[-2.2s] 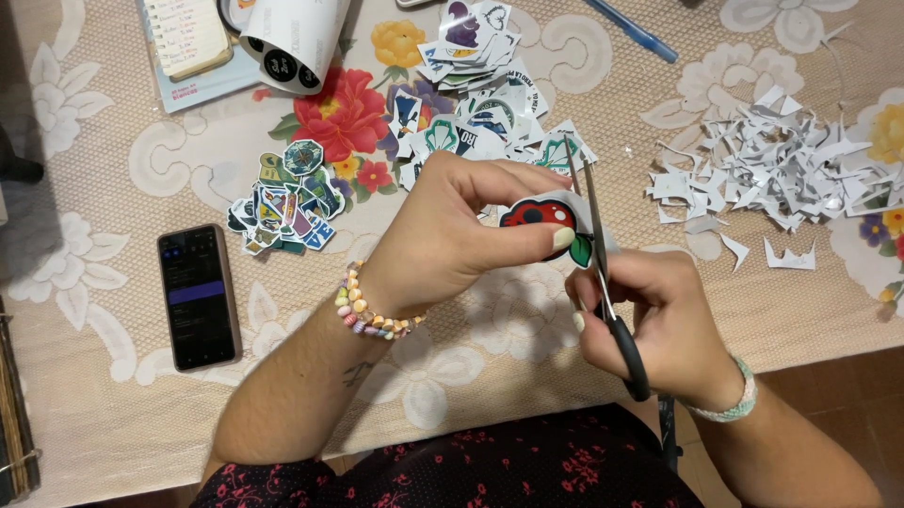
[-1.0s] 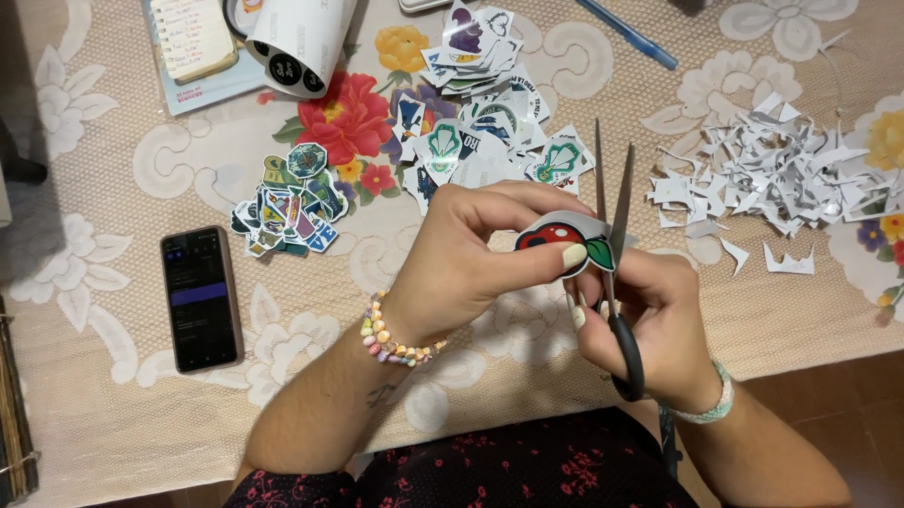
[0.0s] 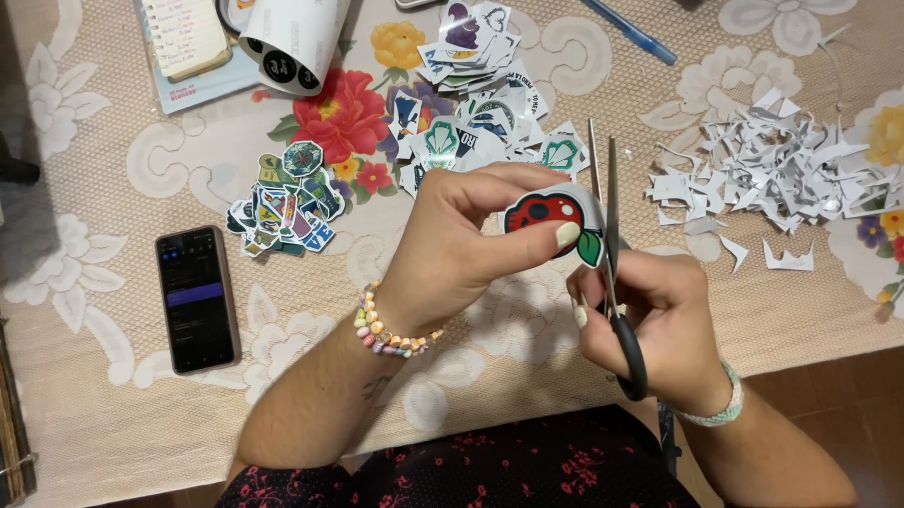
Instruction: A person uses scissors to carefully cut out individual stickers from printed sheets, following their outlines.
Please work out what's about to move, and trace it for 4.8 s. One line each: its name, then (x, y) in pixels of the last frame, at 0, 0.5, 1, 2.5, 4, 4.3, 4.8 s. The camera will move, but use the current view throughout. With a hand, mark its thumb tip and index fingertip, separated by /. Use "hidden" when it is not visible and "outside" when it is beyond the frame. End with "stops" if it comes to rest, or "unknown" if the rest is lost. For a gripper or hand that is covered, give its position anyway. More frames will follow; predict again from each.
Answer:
red skull apple sticker: (549, 220) (550, 212) (556, 201) (576, 211) (594, 196) (595, 196) (598, 205)
left hand: (572, 234)/(569, 224) (573, 225)/(575, 205) (572, 231)/(573, 236) (573, 248)/(570, 238) (583, 229)/(569, 240) (581, 230)/(576, 231) (580, 239)/(576, 236)
right hand: (581, 308)/(602, 317) (586, 316)/(600, 318) (565, 294)/(580, 301) (584, 321)/(600, 326) (580, 316)/(600, 321) stops

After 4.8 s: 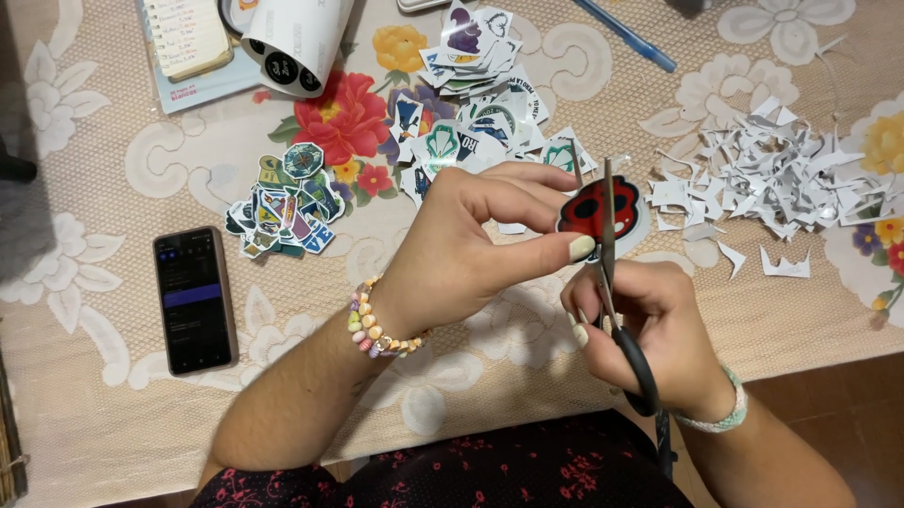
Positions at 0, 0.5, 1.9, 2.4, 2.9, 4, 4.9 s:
red skull apple sticker: (599, 212) (595, 216) (581, 231) (576, 236) (572, 243) (579, 235) (561, 222)
left hand: (581, 245)/(577, 242) (576, 248)/(572, 245) (583, 235)/(581, 239) (580, 248)/(579, 234) (577, 252)/(579, 251) (583, 243)/(584, 224) (560, 227)/(563, 215)
right hand: (577, 321)/(601, 327) (585, 324)/(598, 330) (573, 321)/(594, 329) (568, 316)/(591, 323) (566, 308)/(585, 316) (579, 310)/(599, 318) (571, 314)/(587, 319)

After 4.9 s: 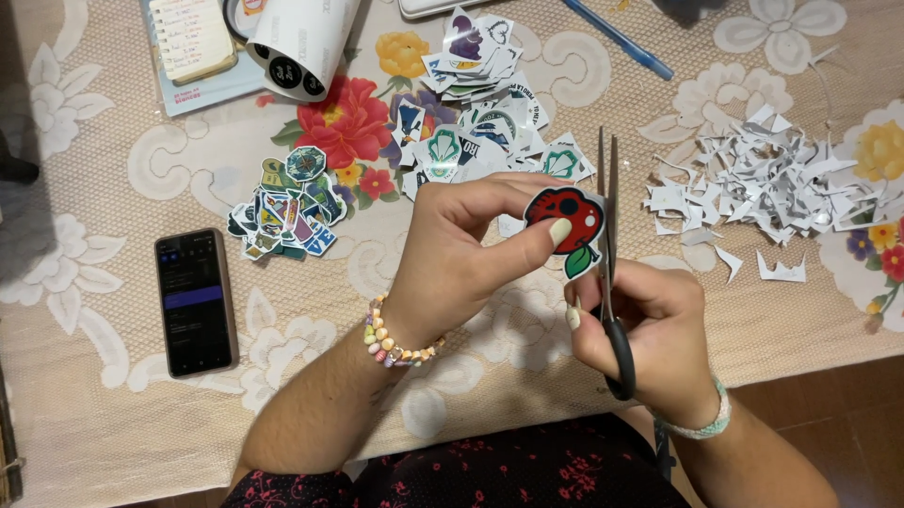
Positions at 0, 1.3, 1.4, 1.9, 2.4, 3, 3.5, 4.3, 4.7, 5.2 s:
red skull apple sticker: (565, 224) (562, 236) (562, 236) (560, 235) (562, 230) (561, 236) (556, 237) (557, 247) stops
left hand: (564, 229)/(568, 217) (578, 239)/(580, 229) (576, 239)/(577, 226) (577, 238)/(575, 234) (574, 228)/(577, 247) (573, 239)/(574, 253) (569, 240)/(570, 233) (572, 252)/(565, 258) stops

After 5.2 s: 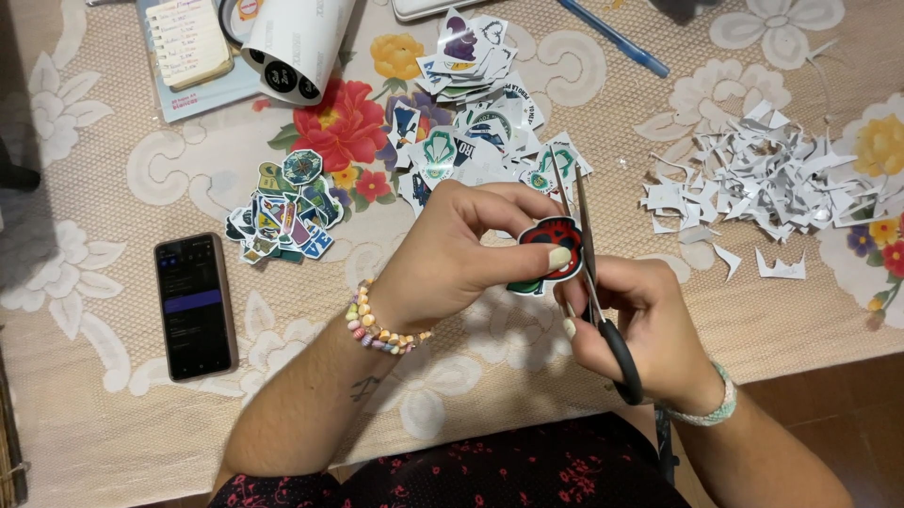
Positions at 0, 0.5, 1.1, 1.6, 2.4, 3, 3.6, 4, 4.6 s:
black-handled scissors: (593, 301) (597, 295) (599, 289) (599, 284) (546, 228) (503, 254) (679, 185) (757, 182) (581, 204)
red skull apple sticker: (549, 250) (557, 251) (563, 253) (561, 247) (491, 251) (438, 268) (293, 191) stops
left hand: (566, 258)/(562, 255) (571, 257)/(571, 264) (577, 259)/(576, 266) (574, 255)/(576, 253) (503, 244)/(507, 239) (449, 268)/(444, 259) (304, 196)/(281, 199) (342, 182)/(329, 177) (479, 202)/(458, 170)
right hand: (563, 317)/(589, 322) (564, 310)/(585, 321) (570, 306)/(588, 313) (565, 303)/(583, 313) (503, 254)/(524, 244) (469, 286)/(488, 269) (632, 197)/(652, 197) (720, 179)/(739, 169) (548, 227)/(568, 192)

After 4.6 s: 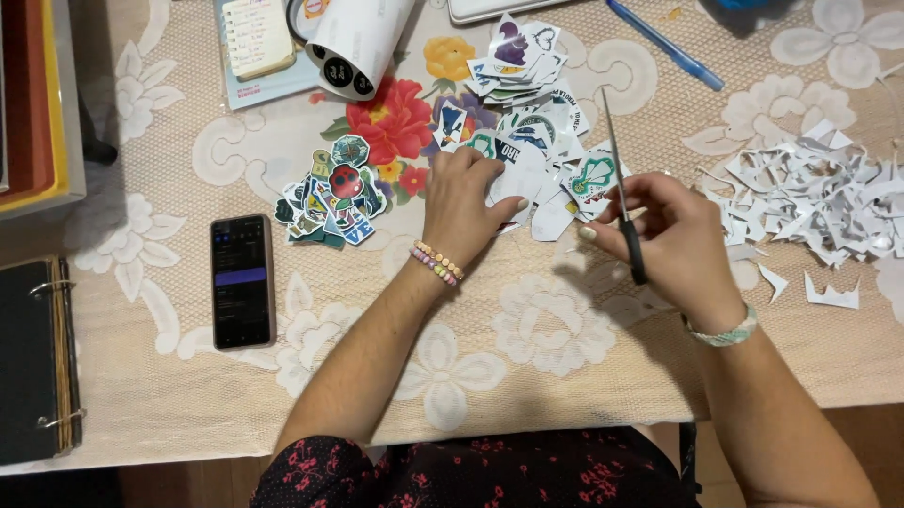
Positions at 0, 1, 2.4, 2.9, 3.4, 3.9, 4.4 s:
black-handled scissors: (624, 212) (576, 221) (568, 226) (557, 229) (554, 267) (561, 234) (557, 225)
green alien sticker: hidden (479, 169) (516, 259) (505, 242) (509, 223) (521, 174) (518, 172)
left hand: (519, 204)/(500, 172) (456, 187)/(456, 170) (514, 271)/(521, 241) (507, 254)/(506, 225) (524, 233)/(509, 200) (535, 188)/(509, 155) (532, 185)/(502, 154)
right hand: (588, 233)/(612, 199) (540, 242)/(561, 217) (532, 248)/(554, 226) (525, 259)/(543, 234) (515, 302)/(532, 288) (518, 256)/(545, 258) (520, 252)/(547, 255)

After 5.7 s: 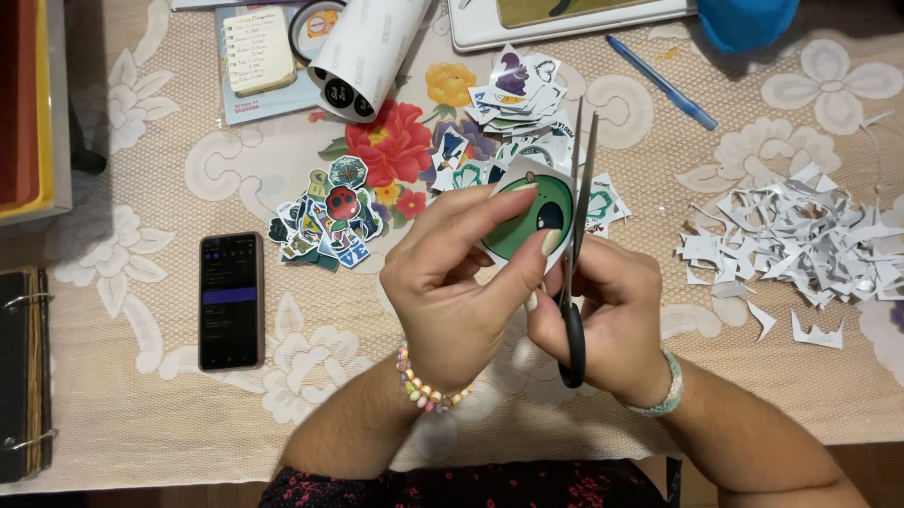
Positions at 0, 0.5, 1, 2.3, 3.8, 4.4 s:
black-handled scissors: (569, 268) (580, 269) (585, 274) (590, 301) stops
green alien sticker: (530, 216) (538, 222) (542, 234) (541, 262) (547, 268) (553, 260)
left hand: (543, 231)/(521, 195) (549, 241)/(532, 201) (555, 248)/(545, 212) (554, 280)/(551, 245) (567, 273)/(564, 292) (568, 288)/(566, 284)
right hand: (540, 299)/(562, 306) (547, 296)/(570, 300) (550, 298)/(573, 302) (548, 316)/(577, 322) (555, 320)/(579, 327) (565, 328)/(586, 332)

